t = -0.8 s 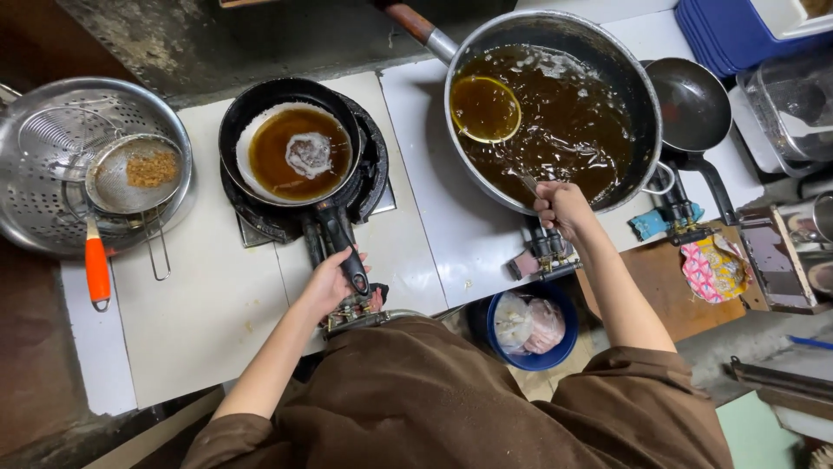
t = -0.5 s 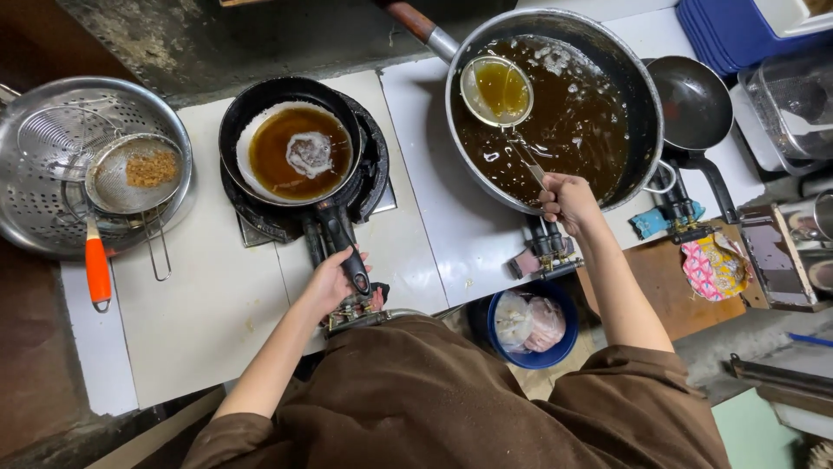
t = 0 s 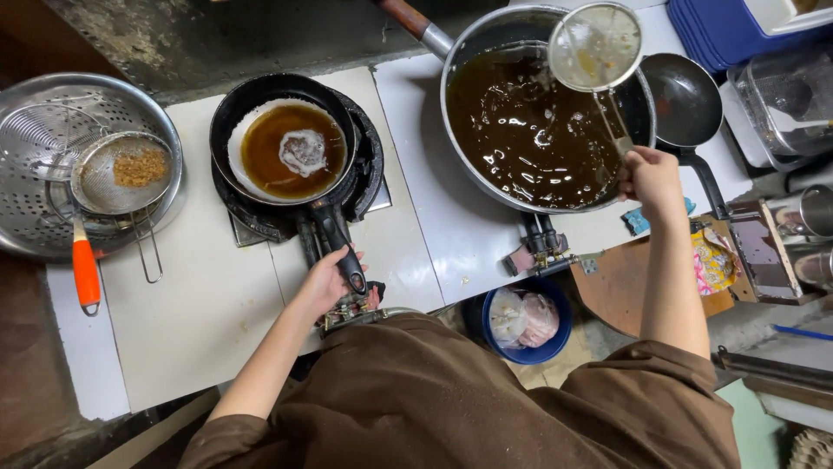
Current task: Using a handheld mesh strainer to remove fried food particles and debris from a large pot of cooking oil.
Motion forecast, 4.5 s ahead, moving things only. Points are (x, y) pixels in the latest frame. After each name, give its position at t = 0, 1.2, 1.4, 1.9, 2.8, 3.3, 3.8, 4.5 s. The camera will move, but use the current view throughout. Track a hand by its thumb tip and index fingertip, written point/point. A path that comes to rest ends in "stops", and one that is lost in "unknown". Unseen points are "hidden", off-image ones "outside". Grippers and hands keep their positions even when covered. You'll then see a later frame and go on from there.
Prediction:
metal mesh skimmer with flat grip: (595, 47) (558, 93) (580, 72) (615, 122) (510, 109) (609, 105) (490, 139) (566, 75)
right hand: (629, 155)/(618, 152) (599, 195)/(591, 191) (616, 185)/(608, 181) (677, 211)/(673, 204) (582, 217)/(571, 211) (661, 198)/(661, 194) (576, 215)/(567, 211) (629, 192)/(621, 185)

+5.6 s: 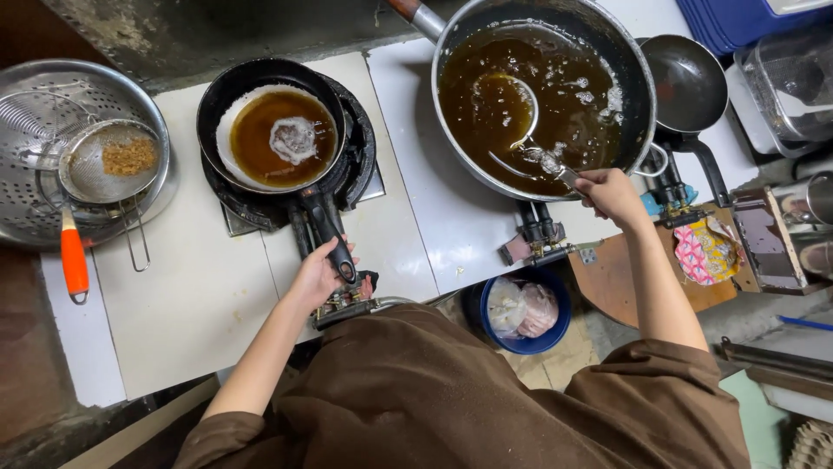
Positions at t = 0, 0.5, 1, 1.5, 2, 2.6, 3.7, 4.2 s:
metal mesh skimmer with flat grip: (502, 111) (475, 104) (520, 40) (524, 35) (485, 51) (212, 20) (102, 150) (51, 175)
left hand: (337, 237)/(344, 235) (337, 238)/(345, 235) (310, 246)/(322, 243) (196, 282)/(204, 277) (148, 297)/(157, 293) (161, 246)/(194, 245) (126, 224)/(161, 222) (119, 245)/(158, 244)
right hand: (579, 183)/(581, 177) (561, 187)/(554, 182) (576, 155)/(575, 148) (585, 146)/(585, 137) (534, 167)/(529, 160) (324, 166)/(323, 154) (215, 204)/(201, 176) (133, 216)/(132, 220)

